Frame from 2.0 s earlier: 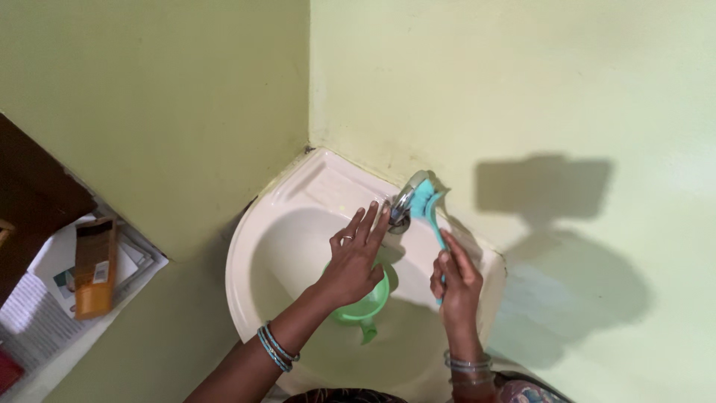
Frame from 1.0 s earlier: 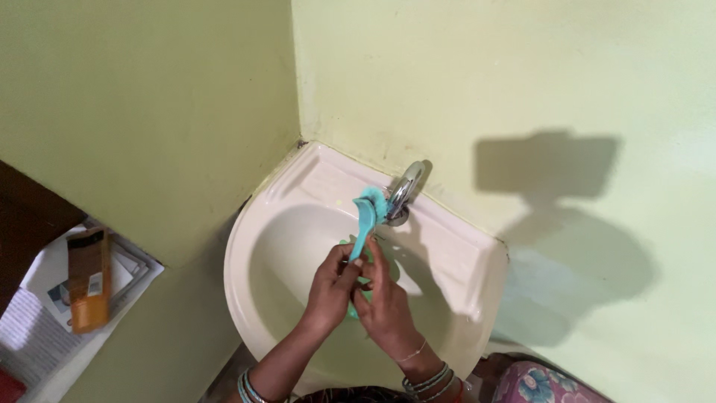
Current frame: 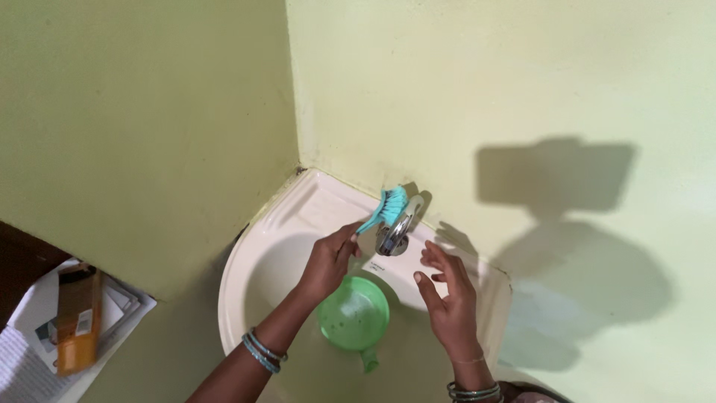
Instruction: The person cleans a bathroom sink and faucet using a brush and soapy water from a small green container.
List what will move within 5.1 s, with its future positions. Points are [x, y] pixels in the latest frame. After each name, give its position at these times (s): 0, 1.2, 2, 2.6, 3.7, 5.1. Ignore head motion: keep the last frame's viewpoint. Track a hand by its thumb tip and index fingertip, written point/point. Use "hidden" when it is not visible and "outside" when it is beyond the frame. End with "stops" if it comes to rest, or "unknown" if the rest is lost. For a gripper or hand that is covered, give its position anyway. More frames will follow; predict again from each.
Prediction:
turquoise scrub brush: [377, 217] [356, 255] [388, 279] [393, 258] [412, 254] [403, 255]
left hand: [353, 238]/[366, 221] [334, 266]/[344, 252] [360, 299]/[366, 293] [352, 302]/[354, 290] [350, 303]/[352, 292] [330, 307]/[321, 282]
right hand: [418, 275]/[428, 243] [391, 303]/[393, 273] [413, 318]/[410, 290] [406, 290]/[407, 268] [425, 284]/[428, 263] [421, 280]/[421, 262]

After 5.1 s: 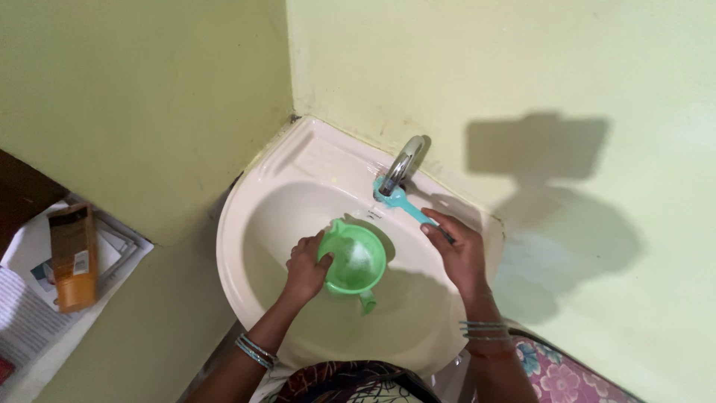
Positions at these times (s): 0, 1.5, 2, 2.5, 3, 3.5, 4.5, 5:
turquoise scrub brush: [406, 206] [365, 264] [441, 169] [446, 185] [430, 195] [429, 180] [425, 200] [420, 204]
left hand: [330, 257]/[321, 233] [315, 257]/[313, 231] [352, 223]/[354, 192] [371, 217]/[372, 182] [378, 219]/[383, 179] [377, 220]/[380, 179] [380, 231]/[381, 182] [380, 231]/[377, 181]
right hand: [423, 231]/[425, 213] [389, 268]/[383, 258] [487, 193]/[485, 178] [470, 204]/[468, 197] [444, 222]/[444, 213] [445, 217]/[449, 196] [443, 224]/[438, 210] [439, 230]/[434, 217]

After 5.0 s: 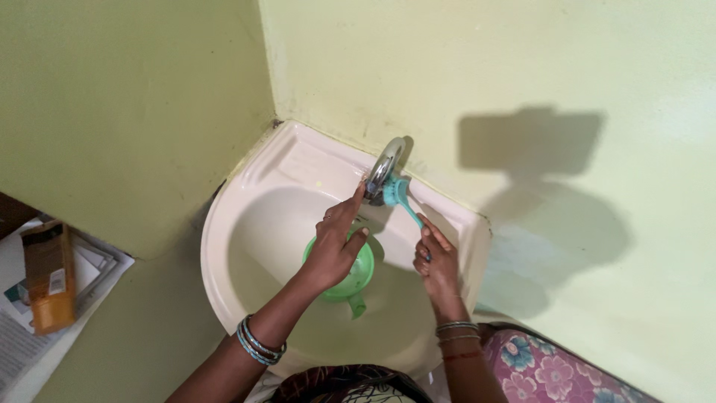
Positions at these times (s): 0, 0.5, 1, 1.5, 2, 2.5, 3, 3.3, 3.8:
turquoise scrub brush: [405, 205] [404, 216] [407, 190] [403, 193] [392, 216] [402, 212] [399, 201] [376, 240] [338, 233]
left hand: [365, 234]/[359, 185] [365, 235]/[357, 183] [364, 237]/[356, 185] [364, 238]/[357, 185] [361, 237]/[358, 185] [361, 237]/[358, 185] [360, 239]/[358, 187] [357, 239]/[354, 190] [345, 259]/[349, 261]
right hand: [425, 230]/[420, 217] [426, 237]/[421, 224] [420, 212]/[413, 202] [409, 213]/[411, 198] [402, 247]/[406, 225] [413, 241]/[417, 222] [412, 225]/[406, 215] [393, 259]/[387, 249] [345, 282]/[343, 248]

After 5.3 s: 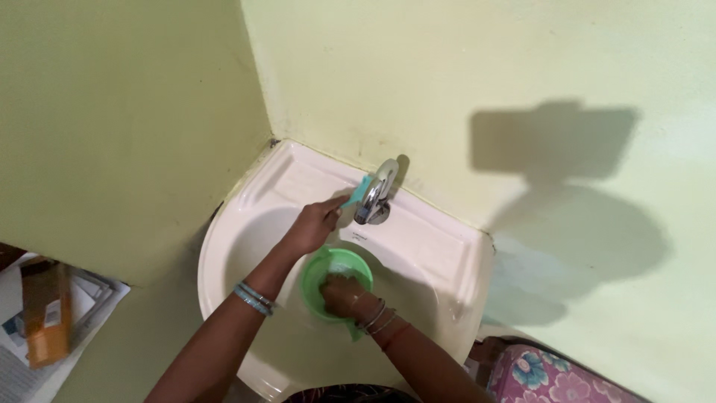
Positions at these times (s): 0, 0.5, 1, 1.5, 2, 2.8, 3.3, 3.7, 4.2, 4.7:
turquoise scrub brush: [352, 199] [347, 197] [353, 196] [353, 202] [352, 199] [372, 266] [396, 234] [432, 251] [399, 241] [401, 220]
left hand: [338, 212]/[348, 195] [323, 213]/[333, 200] [332, 202]/[340, 193] [328, 209]/[339, 206] [331, 209]/[340, 202] [361, 272]/[369, 264] [389, 274]/[388, 257] [318, 298]/[311, 272] [314, 313]/[303, 277] [317, 318]/[305, 280]
right hand: [331, 305]/[332, 299] [356, 247]/[353, 249] [382, 162]/[373, 157] [393, 174]/[373, 163] [395, 182]/[376, 170] [373, 281]/[375, 273] [402, 252]/[402, 234] [446, 268]/[443, 253] [413, 260]/[409, 242] [408, 232]/[408, 220]

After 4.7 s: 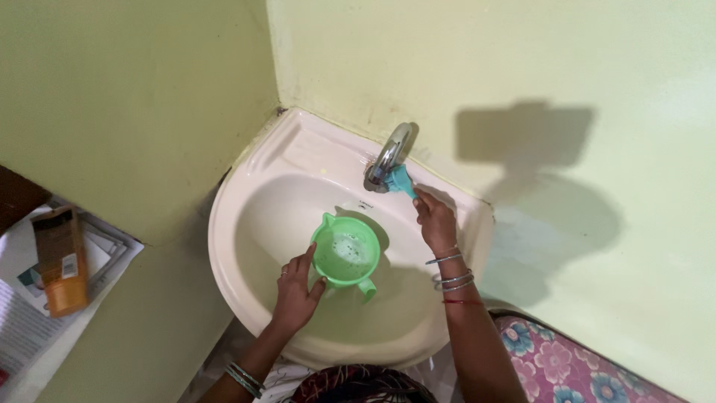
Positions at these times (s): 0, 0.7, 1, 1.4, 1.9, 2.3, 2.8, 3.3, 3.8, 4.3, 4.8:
turquoise scrub brush: [408, 189] [433, 240] [455, 222] [454, 236] [444, 241] [445, 215] [467, 241] [429, 229] [469, 195] [496, 237] [495, 259]
left hand: [323, 282]/[312, 244] [323, 283]/[313, 246] [321, 283]/[311, 246] [321, 284]/[311, 247] [320, 286]/[308, 247] [362, 310]/[358, 278] [410, 323]/[402, 290] [403, 322]/[399, 294] [404, 318]/[398, 292] stops
right hand: [415, 201]/[415, 190] [438, 260]/[440, 242] [463, 244]/[467, 226] [460, 254]/[463, 237] [450, 261]/[454, 241] [450, 231]/[451, 215] [481, 253]/[471, 239] [445, 241]/[438, 224] [482, 209]/[476, 193] [515, 255]/[507, 239] [511, 279]/[501, 261]

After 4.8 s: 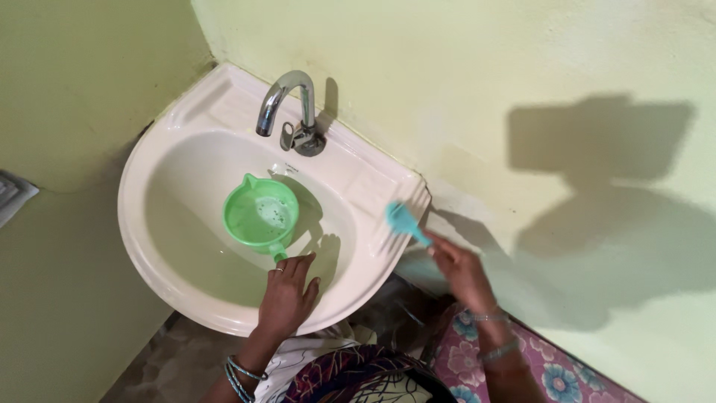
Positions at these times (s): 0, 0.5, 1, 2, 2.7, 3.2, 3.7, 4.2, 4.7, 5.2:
turquoise scrub brush: [414, 229] [430, 194] [415, 265] [435, 217] [436, 199] [435, 206] [409, 202] [381, 219] [375, 228] [368, 178]
left hand: [316, 282]/[311, 254] [315, 283]/[311, 256] [331, 284]/[325, 256] [357, 284]/[351, 256] [355, 285]/[348, 257] [354, 286]/[349, 259] [345, 286]/[342, 258] [342, 285]/[339, 257] stops
right hand: [428, 251]/[422, 231] [439, 211]/[441, 193] [432, 286]/[429, 265] [446, 241]/[444, 225] [448, 217]/[449, 201] [448, 227]/[450, 210] [418, 218]/[415, 203] [399, 230]/[394, 213] [389, 240]/[384, 224] [375, 202]/[372, 182]

